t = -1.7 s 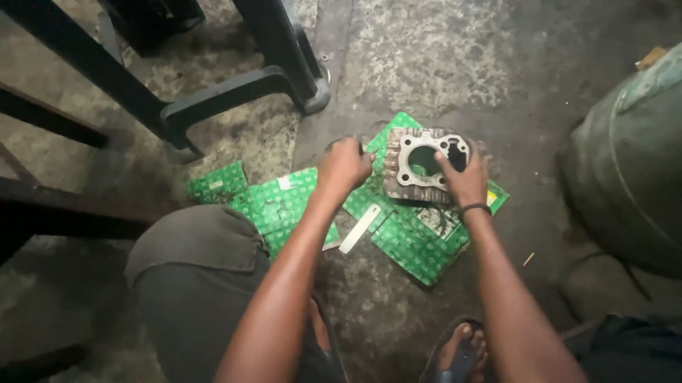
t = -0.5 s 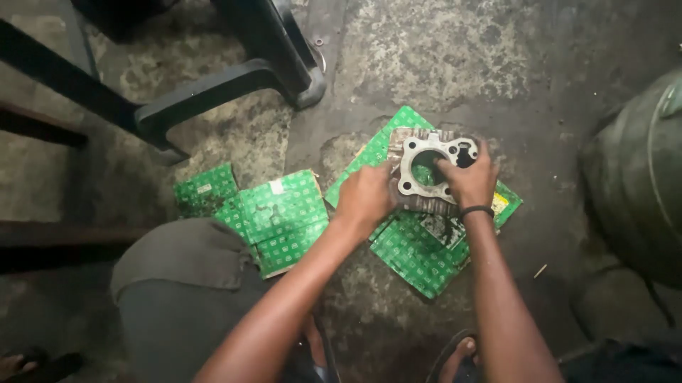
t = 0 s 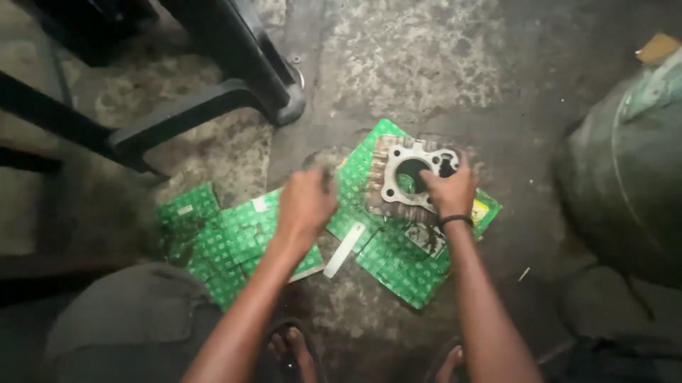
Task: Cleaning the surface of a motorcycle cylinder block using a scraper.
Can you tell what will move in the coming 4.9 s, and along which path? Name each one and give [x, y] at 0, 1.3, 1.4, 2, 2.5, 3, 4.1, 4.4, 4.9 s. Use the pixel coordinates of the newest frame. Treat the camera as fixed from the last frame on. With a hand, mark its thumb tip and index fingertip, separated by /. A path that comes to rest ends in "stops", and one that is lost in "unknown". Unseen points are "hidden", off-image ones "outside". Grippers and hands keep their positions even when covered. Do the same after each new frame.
finned metal cylinder block: [417, 178] [431, 169] [429, 168] [421, 170] [425, 170] [425, 173] [430, 162] [427, 169] [425, 187]
black-handled screwdriver: [321, 181] [388, 184] [390, 183] [328, 160] [366, 164] [324, 185] [335, 181] [327, 197] [327, 197]
flat steel scraper blade: [344, 250] [344, 250] [344, 250] [344, 250] [344, 250] [344, 250] [344, 250] [350, 237] [373, 157]
left hand: [337, 181]/[333, 181] [390, 190]/[387, 172] [394, 187]/[393, 177] [344, 168]/[337, 165] [379, 168]/[371, 164] [331, 187]/[325, 179] [351, 201]/[349, 194] [348, 235]/[346, 224] [381, 158]/[368, 161]
right hand: [434, 174]/[472, 152] [436, 166]/[466, 150] [436, 167]/[465, 152] [435, 168]/[473, 153] [432, 166]/[463, 149] [436, 168]/[472, 154] [437, 165]/[478, 159] [438, 169]/[483, 161] [432, 191]/[488, 189]

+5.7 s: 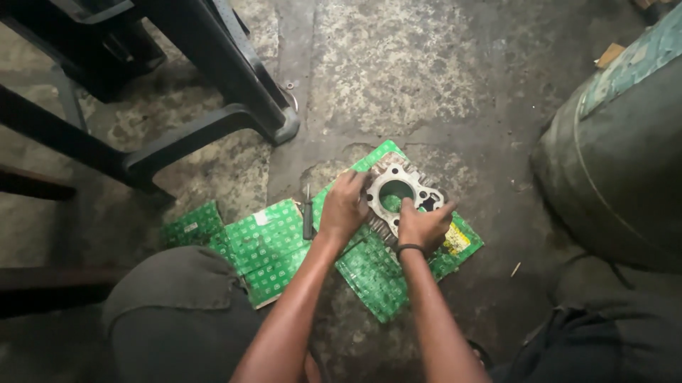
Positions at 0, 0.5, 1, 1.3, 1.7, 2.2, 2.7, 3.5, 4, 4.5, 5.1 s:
flat steel scraper blade: [360, 181] [356, 179] [348, 201] [354, 180] [360, 177] [353, 185] [363, 179] [367, 179] [369, 187] [350, 175] [365, 176]
left hand: [365, 194]/[370, 174] [371, 178]/[360, 166] [352, 190]/[338, 174] [349, 193]/[346, 177] [353, 186]/[352, 184] [345, 185]/[344, 183] [358, 187]/[356, 182] [363, 183]/[359, 184] [365, 202]/[360, 190] [350, 179]/[349, 175] [359, 188]/[356, 184]
right hand: [407, 199]/[456, 200] [409, 199]/[454, 197] [409, 196]/[456, 193] [409, 196]/[453, 193] [410, 194]/[454, 191] [408, 195]/[455, 188] [408, 194]/[457, 189] [394, 182]/[420, 156] [387, 168]/[413, 156] [397, 160]/[427, 163] [397, 154]/[417, 170]

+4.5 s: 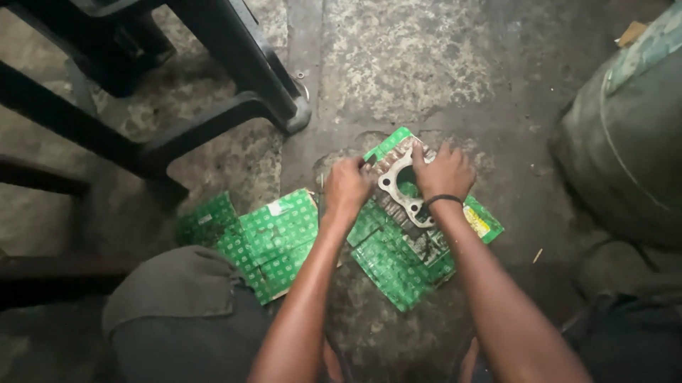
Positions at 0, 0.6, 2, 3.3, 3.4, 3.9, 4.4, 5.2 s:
flat steel scraper blade: [367, 163] [382, 166] [380, 163] [366, 167] [364, 164] [375, 164] [389, 163] [376, 165]
left hand: [365, 168]/[364, 164] [375, 177]/[371, 173] [374, 177]/[372, 173] [369, 174]/[361, 163] [362, 173]/[359, 166] [367, 171]/[365, 174] [378, 174]/[377, 176] [371, 172]/[369, 173]
right hand: [414, 147]/[444, 151] [414, 142]/[434, 158] [411, 144]/[435, 163] stops

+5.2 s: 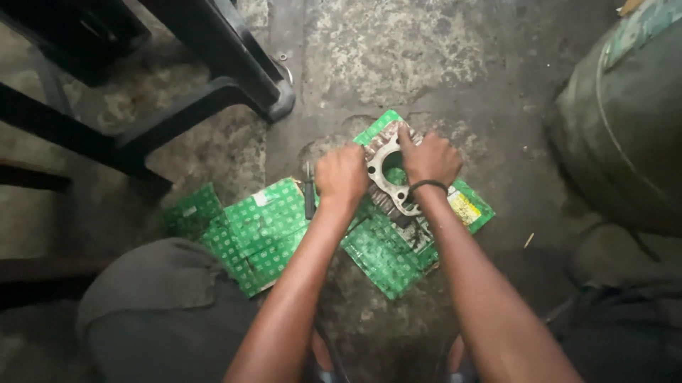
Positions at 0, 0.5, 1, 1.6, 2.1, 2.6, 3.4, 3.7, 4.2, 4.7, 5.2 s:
flat steel scraper blade: [363, 154] [359, 158] [363, 155] [349, 146] [359, 141] [365, 158] [368, 161] [369, 163] [369, 147] [378, 131] [379, 138]
left hand: [358, 162]/[356, 162] [351, 166]/[351, 162] [358, 166]/[357, 163] [338, 162]/[336, 148] [360, 152]/[366, 146] [362, 171]/[363, 168] [364, 160]/[360, 150] [372, 170]/[370, 164] [374, 152]/[368, 146] [380, 136]/[374, 136] [384, 143]/[378, 142]
right hand: [401, 131]/[427, 150] [402, 131]/[429, 147] [400, 132]/[428, 149] [400, 129]/[427, 148] [403, 129]/[430, 147] [403, 128]/[431, 147] [404, 125]/[430, 147] [405, 128]/[431, 149] [411, 138]/[434, 153] stops

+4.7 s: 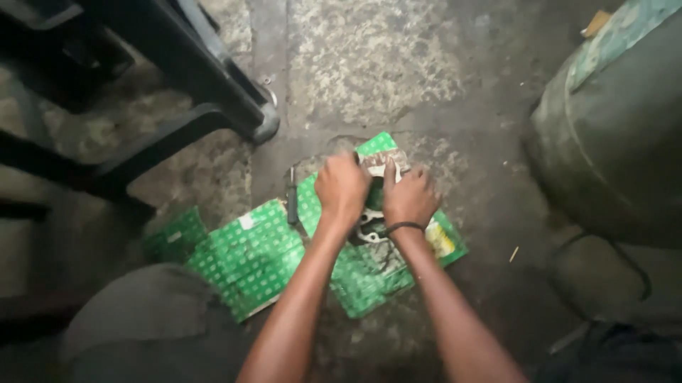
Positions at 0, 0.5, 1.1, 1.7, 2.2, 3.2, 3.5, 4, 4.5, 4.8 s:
finned metal cylinder block: [378, 198] [379, 202] [377, 203] [375, 197] [377, 202] [372, 199] [373, 205] [361, 200] stops
flat steel scraper blade: [357, 161] [358, 168] [355, 167] [363, 170] [363, 170] [359, 163] [347, 168] [351, 188] [372, 179] [360, 168]
left hand: [359, 166]/[353, 166] [362, 172]/[358, 171] [361, 174]/[352, 172] [359, 176]/[356, 175] [361, 172]/[355, 169] [357, 167]/[349, 164] [352, 178]/[339, 175] [352, 201]/[350, 190] [368, 187]/[368, 183] [371, 182]/[373, 176]
right hand: [389, 166]/[412, 176] [390, 169]/[413, 186] [388, 169]/[412, 188] [384, 169]/[410, 183] [389, 168]/[409, 188] [388, 169]/[410, 190] [380, 170]/[401, 188] [383, 184]/[401, 194] [373, 200]/[391, 178] [372, 190]/[405, 176]

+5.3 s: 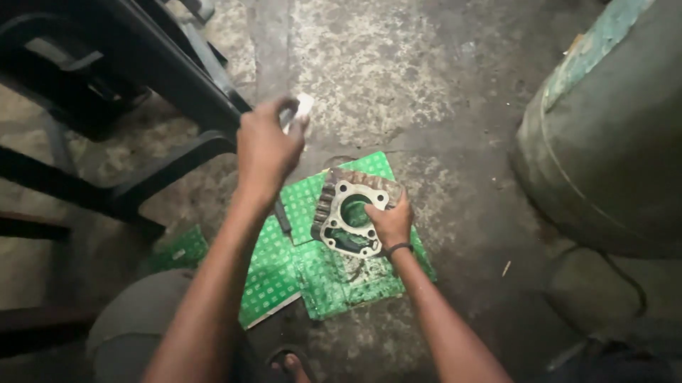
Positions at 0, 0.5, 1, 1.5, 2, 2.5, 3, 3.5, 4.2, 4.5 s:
finned metal cylinder block: [357, 212] [361, 204] [371, 206] [363, 208] [362, 198] [360, 202] [359, 193] stops
flat steel scraper blade: [297, 113] [322, 154] [370, 167] [334, 210] [346, 208] [375, 197] [352, 195] [372, 197] [360, 194] [363, 200]
left hand: [307, 118]/[300, 105] [320, 151]/[314, 143] [356, 129]/[364, 141] [301, 187]/[306, 181] [297, 177]/[319, 193] [366, 182]/[371, 183] [323, 156]/[338, 181] [360, 173]/[367, 179] [358, 178]/[367, 188] [360, 183]/[369, 186]
right hand: [366, 204]/[387, 184] [373, 203]/[411, 198] [340, 242]/[376, 247] [405, 192]/[417, 196] [365, 192]/[379, 164] [376, 181]/[388, 160] [367, 184]/[379, 165] [374, 178]/[380, 165] [372, 182]/[382, 165] [369, 182]/[383, 165]

